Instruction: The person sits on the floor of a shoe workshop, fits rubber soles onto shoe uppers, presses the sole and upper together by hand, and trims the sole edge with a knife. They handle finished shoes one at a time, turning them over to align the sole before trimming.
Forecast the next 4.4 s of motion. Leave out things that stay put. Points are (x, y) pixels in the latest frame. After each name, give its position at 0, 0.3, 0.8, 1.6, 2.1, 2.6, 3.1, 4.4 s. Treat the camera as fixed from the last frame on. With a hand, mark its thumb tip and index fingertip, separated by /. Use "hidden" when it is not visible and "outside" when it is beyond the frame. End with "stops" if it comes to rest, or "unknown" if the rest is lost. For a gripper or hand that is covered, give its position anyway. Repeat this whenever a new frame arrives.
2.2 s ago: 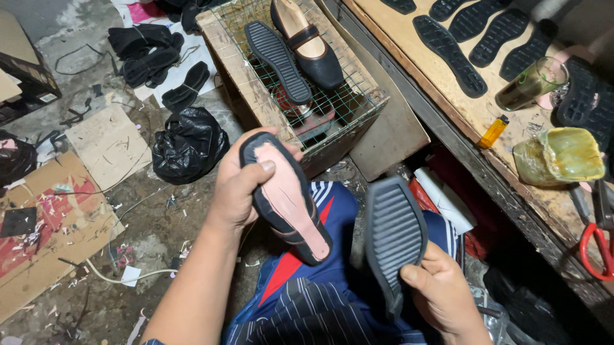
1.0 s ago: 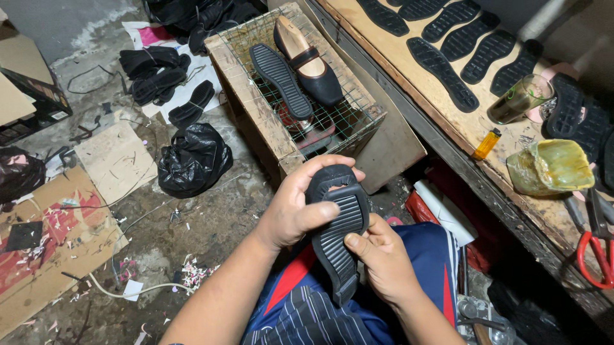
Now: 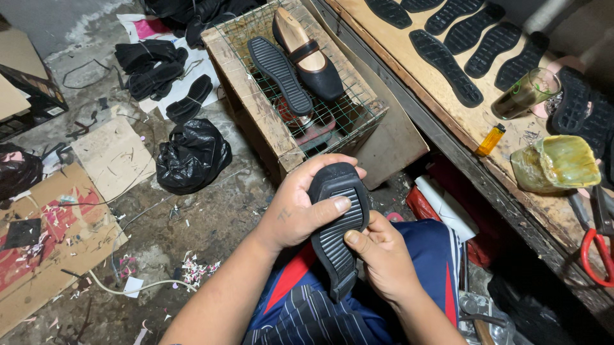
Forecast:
black strap shoe upper on a last: (334, 175) (334, 175) (327, 177) (295, 219) (296, 200) (293, 206) (398, 215) (410, 257)
black ribbed rubber sole: (339, 234) (338, 235) (334, 237) (310, 219) (311, 182) (304, 186) (400, 244) (419, 279)
left hand: (345, 205)/(352, 164) (344, 204)/(351, 167) (335, 202)/(343, 167) (301, 174)/(305, 153) (282, 129)/(287, 138) (276, 136)/(279, 146) (324, 236)/(320, 226) (354, 308)/(375, 265)
right hand: (350, 234)/(345, 218) (350, 235)/(345, 219) (346, 237)/(339, 223) (324, 223)/(316, 218) (362, 209)/(346, 212) (350, 219)/(338, 221) (471, 257)/(473, 240) (482, 265)/(477, 255)

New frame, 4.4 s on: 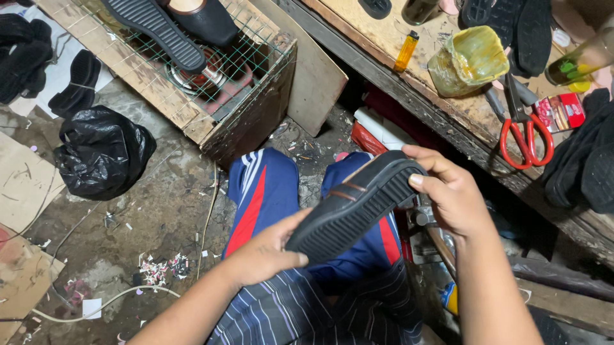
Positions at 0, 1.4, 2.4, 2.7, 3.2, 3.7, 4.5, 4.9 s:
black strap shoe upper on a last: (347, 194) (308, 214) (314, 196) (312, 196) (315, 181) (299, 190) (288, 191) (291, 191)
black ribbed rubber sole: (360, 213) (327, 239) (322, 242) (322, 244) (333, 210) (315, 209) (303, 207) (305, 203)
left hand: (303, 261)/(317, 212) (320, 158)/(340, 158) (335, 228)/(334, 164) (334, 225)/(332, 166) (332, 222)/(315, 157) (313, 223)/(309, 167) (300, 221)/(302, 176) (305, 219)/(307, 179)
right hand: (414, 182)/(408, 173) (362, 223)/(360, 196) (351, 229)/(354, 203) (349, 231)/(352, 203) (346, 226)/(350, 187) (325, 221)/(330, 196) (311, 221)/(314, 189) (316, 214)/(323, 194)

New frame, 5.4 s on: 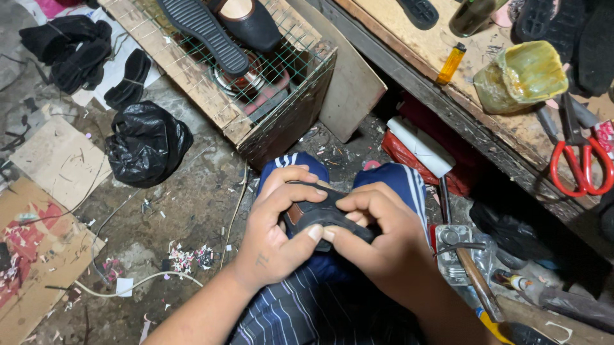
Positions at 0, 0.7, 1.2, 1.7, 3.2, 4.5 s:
black strap shoe upper on a last: (321, 201) (308, 203) (310, 203) (316, 204) (328, 202) (292, 156)
black ribbed rubber sole: (328, 222) (315, 226) (316, 224) (321, 224) (327, 225) (257, 169)
left hand: (317, 232)/(318, 198) (286, 226)/(292, 203) (287, 223)/(289, 202) (295, 222)/(296, 200) (296, 216)/(296, 196) (288, 200)/(326, 197)
right hand: (332, 237)/(345, 210) (299, 230)/(310, 216) (298, 229)/(311, 212) (305, 230)/(319, 210) (349, 218)/(355, 208) (338, 237)/(346, 218)

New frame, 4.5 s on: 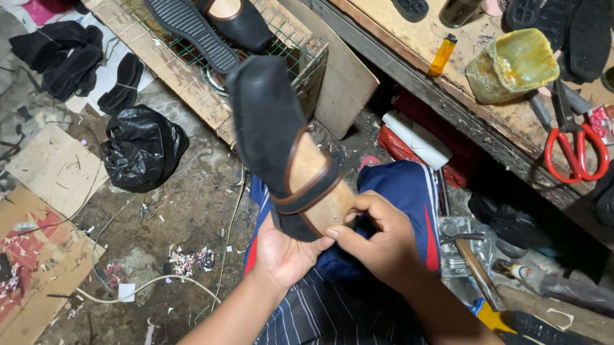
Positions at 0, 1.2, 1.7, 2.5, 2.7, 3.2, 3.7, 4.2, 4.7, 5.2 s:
black strap shoe upper on a last: (286, 153) (320, 196) (330, 196) (344, 197) (344, 195) (348, 198) (355, 199) (357, 202) (359, 201) (361, 198)
black ribbed rubber sole: (251, 168) (317, 219) (328, 219) (341, 220) (341, 218) (344, 217) (351, 219) stops
left hand: (284, 197)/(322, 192) (234, 175)/(268, 173) (276, 194)/(286, 175) (339, 218)/(336, 203) (340, 214)/(336, 197) (345, 219)/(348, 192) (353, 225)/(356, 191) (359, 222)/(354, 198) (357, 223)/(350, 204) (360, 222)/(352, 205)
right hand: (335, 232)/(342, 213) (409, 180)/(384, 182) (368, 230)/(375, 202) (358, 216)/(367, 207) (358, 211)/(368, 203) (359, 215)/(370, 201) (374, 229)/(385, 210) (371, 226)/(384, 215) (379, 230)/(393, 210) (379, 227)/(388, 191)

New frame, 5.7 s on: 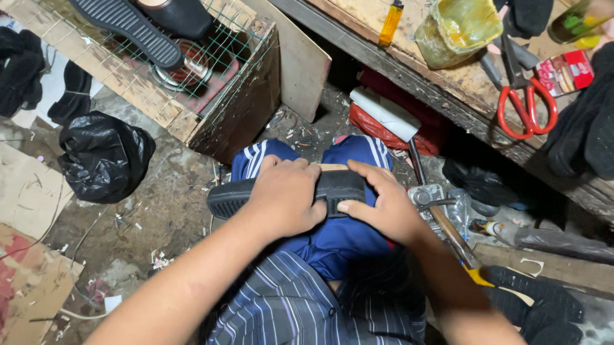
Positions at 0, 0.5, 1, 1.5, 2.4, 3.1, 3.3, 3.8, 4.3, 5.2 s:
black strap shoe upper on a last: (324, 178) (342, 183) (340, 197) (324, 152) (282, 186) (279, 188) (275, 187) (271, 191) (271, 189) (328, 188)
black ribbed rubber sole: (319, 201) (337, 211) (338, 225) (323, 178) (277, 211) (277, 211) (272, 212) (269, 214) (268, 213) (327, 210)
left hand: (321, 209)/(315, 174) (335, 239)/(365, 146) (337, 246)/(357, 150) (213, 134)/(230, 101) (251, 212)/(248, 188) (259, 209)/(251, 195) (259, 208)/(253, 194) (260, 208)/(247, 192) (257, 215)/(245, 178) (340, 216)/(335, 165)
right hand: (343, 207)/(350, 164) (352, 233)/(377, 150) (340, 235)/(359, 171) (410, 166)/(406, 145) (303, 216)/(306, 199) (300, 213)/(303, 191) (285, 212)/(290, 194) (280, 210)/(284, 179) (289, 210)/(283, 177) (338, 213)/(347, 181)

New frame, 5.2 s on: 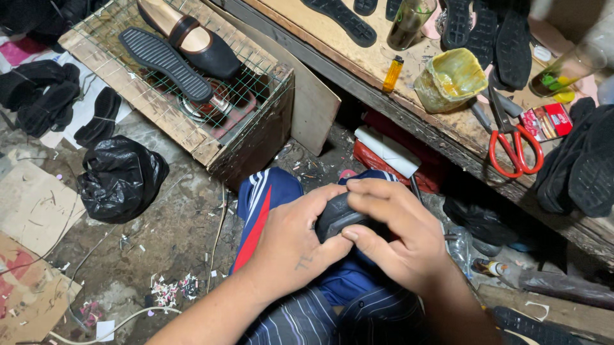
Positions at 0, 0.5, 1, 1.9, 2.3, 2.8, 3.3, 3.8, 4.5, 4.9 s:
black strap shoe upper on a last: (341, 208) (354, 215) (329, 204) (300, 207) (297, 209) (301, 209) (301, 219) (302, 218) (319, 200) (313, 203)
black ribbed rubber sole: (340, 227) (350, 235) (328, 223) (297, 229) (294, 230) (291, 233) (293, 236) (294, 234) (331, 219) (316, 223)
left hand: (351, 234)/(347, 189) (356, 239)/(354, 196) (337, 230)/(325, 178) (286, 230)/(281, 192) (288, 227)/(281, 203) (278, 228)/(274, 205) (280, 244)/(282, 216) (284, 247)/(285, 215) (295, 248)/(312, 186) (289, 230)/(319, 190)
right hand: (349, 231)/(358, 202) (358, 238)/(385, 213) (337, 224)/(347, 201) (303, 229)/(310, 206) (298, 226)/(304, 212) (299, 232)/(307, 209) (299, 248)/(299, 209) (298, 244)/(300, 205) (383, 193)/(383, 169) (347, 224)/(352, 197)

